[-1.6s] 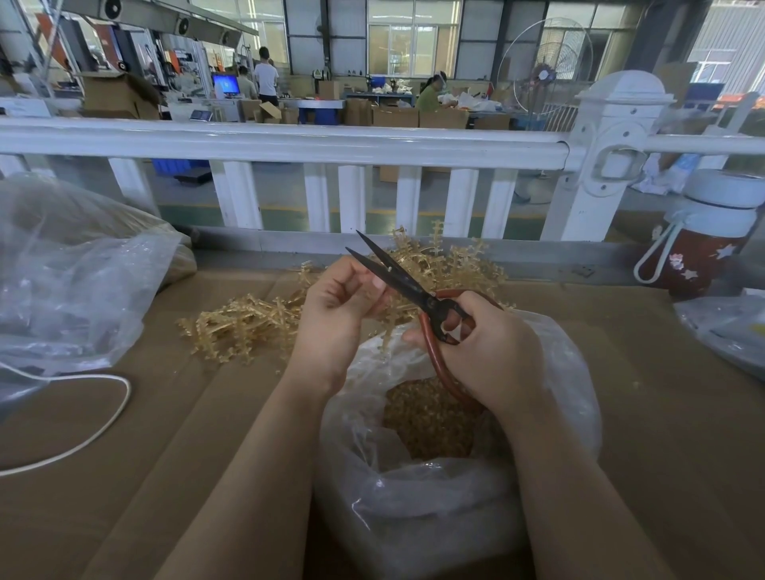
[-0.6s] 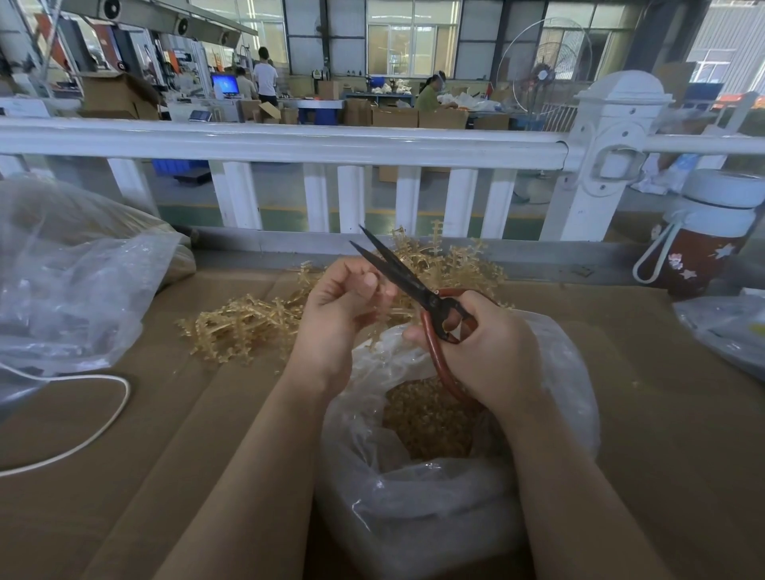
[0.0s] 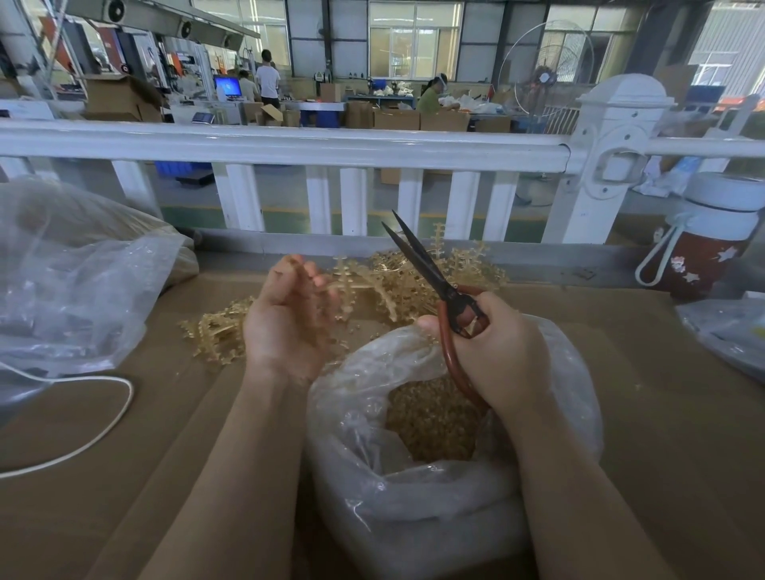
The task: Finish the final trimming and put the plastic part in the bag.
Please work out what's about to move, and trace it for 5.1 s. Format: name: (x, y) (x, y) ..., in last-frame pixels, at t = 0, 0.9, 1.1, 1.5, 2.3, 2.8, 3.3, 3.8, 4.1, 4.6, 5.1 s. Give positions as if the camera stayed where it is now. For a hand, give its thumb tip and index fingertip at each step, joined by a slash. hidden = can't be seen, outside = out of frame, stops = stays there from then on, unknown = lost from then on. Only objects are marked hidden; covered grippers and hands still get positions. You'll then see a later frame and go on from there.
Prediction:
red-handled scissors: (451, 297) (447, 301) (448, 298) (449, 296) (448, 296) (448, 296) (455, 293) (457, 293) (477, 284) (496, 275) (511, 267)
gold plastic sprue: (357, 283) (321, 287) stops
gold plastic sprue with small parts: hidden hidden hidden hidden hidden hidden (397, 285) (398, 294) (426, 289) (442, 337) (447, 317)
left hand: (301, 266)/(304, 263) (320, 299)/(322, 278) (387, 335)/(411, 297) (394, 346)/(416, 319) (398, 300)/(396, 297) (405, 304)/(406, 308) (385, 291)/(390, 304) (393, 306)/(389, 303) (417, 282)/(416, 268) (460, 390)/(445, 350) (393, 307)/(399, 263)
right hand: (421, 323)/(453, 321) (420, 324)/(451, 322) (420, 321)/(452, 324) (419, 320)/(450, 320) (416, 319)/(452, 325) (416, 318)/(450, 314) (424, 312)/(452, 323) (424, 309)/(452, 324) (455, 282)/(450, 317) (449, 301)/(450, 301) (464, 297)/(458, 302)

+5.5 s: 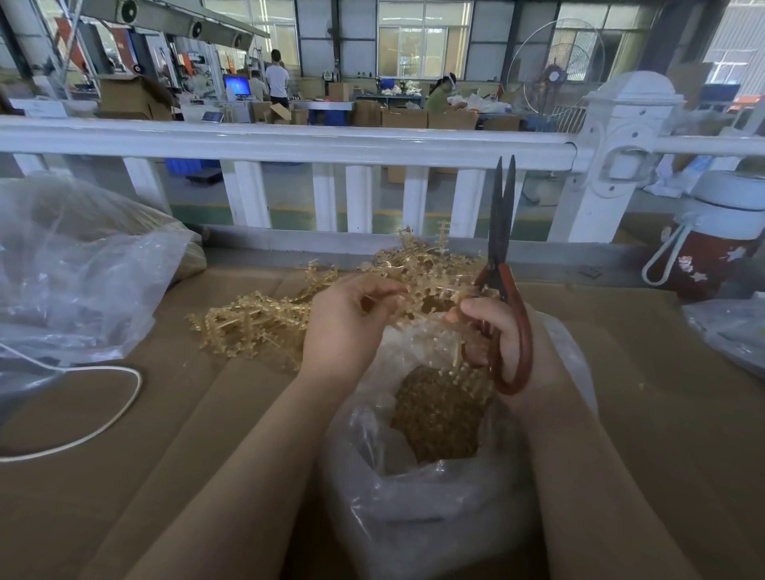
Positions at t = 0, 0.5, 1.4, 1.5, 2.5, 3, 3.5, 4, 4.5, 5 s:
red-handled scissors: (496, 268) (512, 266) (500, 267) (496, 268) (476, 270) (466, 279) (446, 306) (439, 307) stops
gold plastic sprue with small parts: (442, 323) (458, 317) (430, 306) (430, 307) (416, 307) (393, 288) (379, 289) stops
left hand: (395, 295)/(407, 288) (381, 317)/(396, 298) (441, 321)/(420, 304) (445, 317)/(427, 301) (437, 309)/(431, 315) (409, 285)/(412, 294) (394, 280)/(401, 293) (395, 280)/(412, 293) (388, 283)/(403, 291) (387, 282)/(399, 292)
right hand: (452, 305)/(453, 302) (470, 296)/(460, 299) (452, 295)/(453, 296) (448, 300)/(448, 297) (432, 323)/(442, 305) (431, 304)/(444, 308) (416, 330)/(437, 318) (412, 339)/(438, 319) (415, 339)/(442, 326) (413, 338)/(444, 330)

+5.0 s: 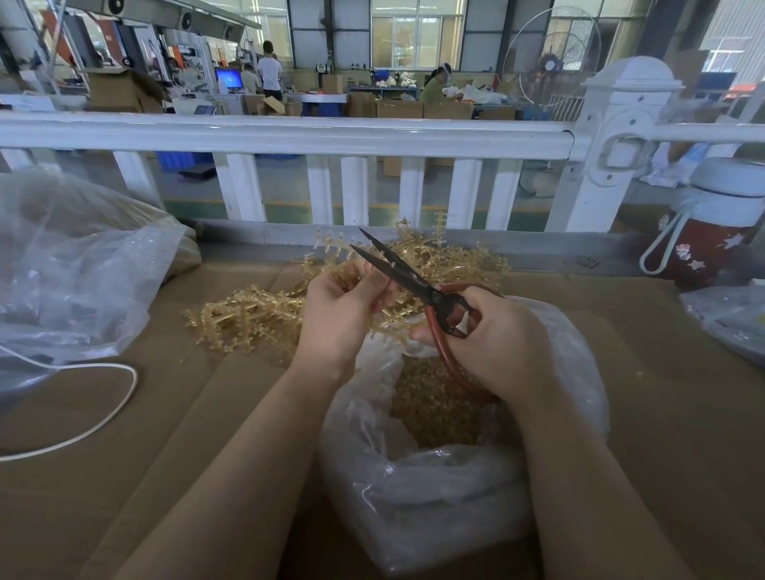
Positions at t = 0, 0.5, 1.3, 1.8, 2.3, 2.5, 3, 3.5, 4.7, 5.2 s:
left hand: (383, 273)/(396, 282) (394, 271)/(394, 291) (389, 271)/(390, 288) (386, 262)/(399, 277) (393, 263)/(405, 271) (388, 263)/(396, 267) (386, 262)/(405, 269) (382, 263)/(403, 267) (386, 265)/(403, 269) (392, 274)/(397, 279)
right hand: (410, 328)/(441, 320) (416, 325)/(440, 316) (409, 326)/(443, 322) (409, 322)/(440, 309) (410, 321)/(442, 314) (412, 323)/(441, 314) (412, 320)/(442, 311) (411, 322)/(436, 312) (409, 326)/(433, 316) (408, 324)/(432, 306)

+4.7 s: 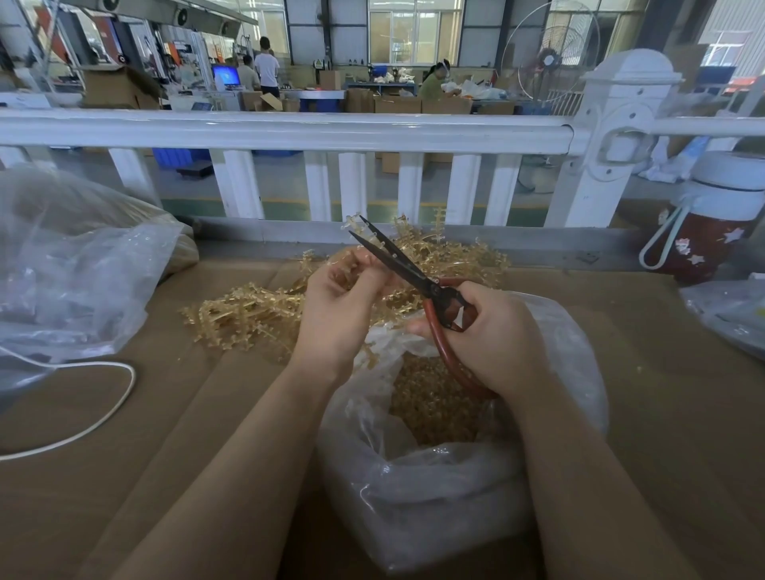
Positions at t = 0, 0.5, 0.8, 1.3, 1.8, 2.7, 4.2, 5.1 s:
gold plastic sprue with small parts: (380, 270) (383, 278) (385, 286) (385, 287) (381, 286) (382, 294) (382, 299) (387, 301)
left hand: (385, 261)/(402, 265) (391, 270)/(397, 275) (397, 288)/(404, 285) (389, 274)/(400, 276) (386, 266)/(394, 270) (389, 282)/(396, 273) (379, 278)/(393, 275) (383, 286)/(403, 273)

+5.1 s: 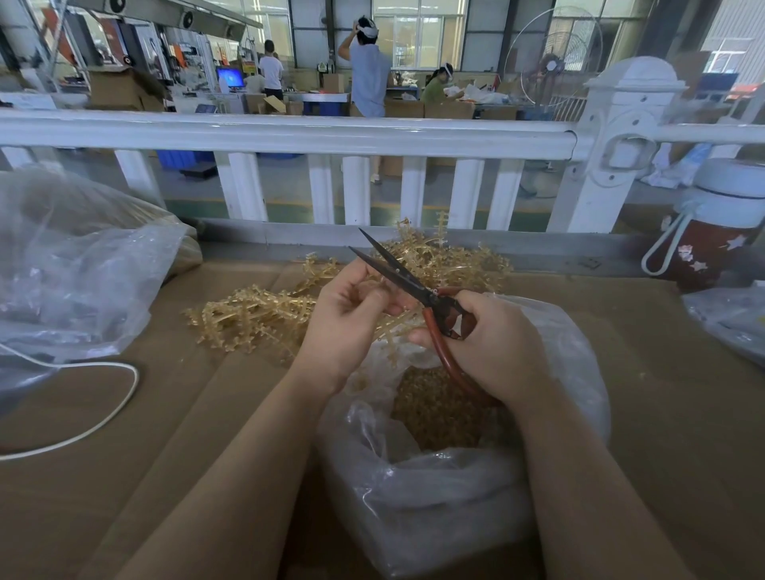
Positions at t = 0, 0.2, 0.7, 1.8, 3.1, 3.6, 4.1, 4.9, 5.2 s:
red-handled scissors: (435, 301) (434, 300) (432, 302) (483, 263) (479, 263) (430, 296) stops
gold plastic sprue with small parts: (390, 305) (389, 305) (386, 305) (422, 291) (401, 270) (381, 262) stops
left hand: (386, 290)/(407, 278) (385, 289)/(404, 276) (380, 288)/(400, 276) (417, 323)/(417, 315) (407, 300)/(402, 290) (387, 281)/(383, 280) (386, 288)/(389, 288) (385, 284)/(385, 285) (387, 284)/(377, 285)
right hand: (407, 328)/(425, 306) (408, 329)/(427, 307) (405, 331)/(430, 316) (443, 292)/(448, 298) (449, 285)/(449, 288) (402, 327)/(427, 321) (401, 329)/(426, 307) (401, 325)/(439, 320) (406, 322)/(434, 313)

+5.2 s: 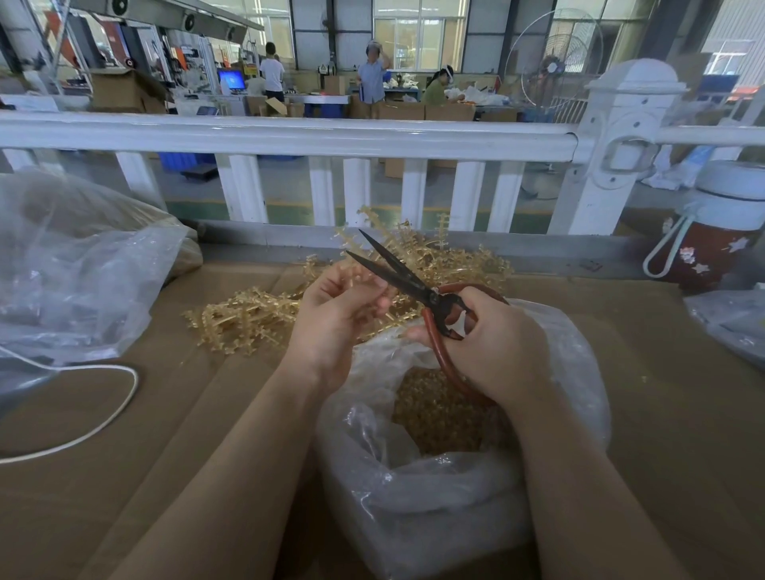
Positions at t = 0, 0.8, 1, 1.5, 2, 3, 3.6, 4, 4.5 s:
red-handled scissors: (434, 299) (435, 297) (434, 296) (445, 292) (455, 277) (430, 301) stops
gold plastic sprue with small parts: (380, 263) (380, 263) (380, 263) (391, 280) (415, 297) (391, 286) (390, 281) (392, 280) (389, 288)
left hand: (391, 285)/(381, 286) (388, 283)/(381, 287) (386, 284)/(382, 287) (404, 294)/(404, 293) (417, 297)/(415, 297) (389, 288)/(395, 283) (392, 282)/(392, 280) (394, 286)/(397, 279) (405, 294)/(400, 289)
right hand: (410, 323)/(438, 314) (409, 321)/(443, 319) (409, 322)/(444, 319) (419, 315)/(439, 319) (427, 305)/(438, 316) (400, 332)/(434, 318) (402, 326)/(438, 319) stops

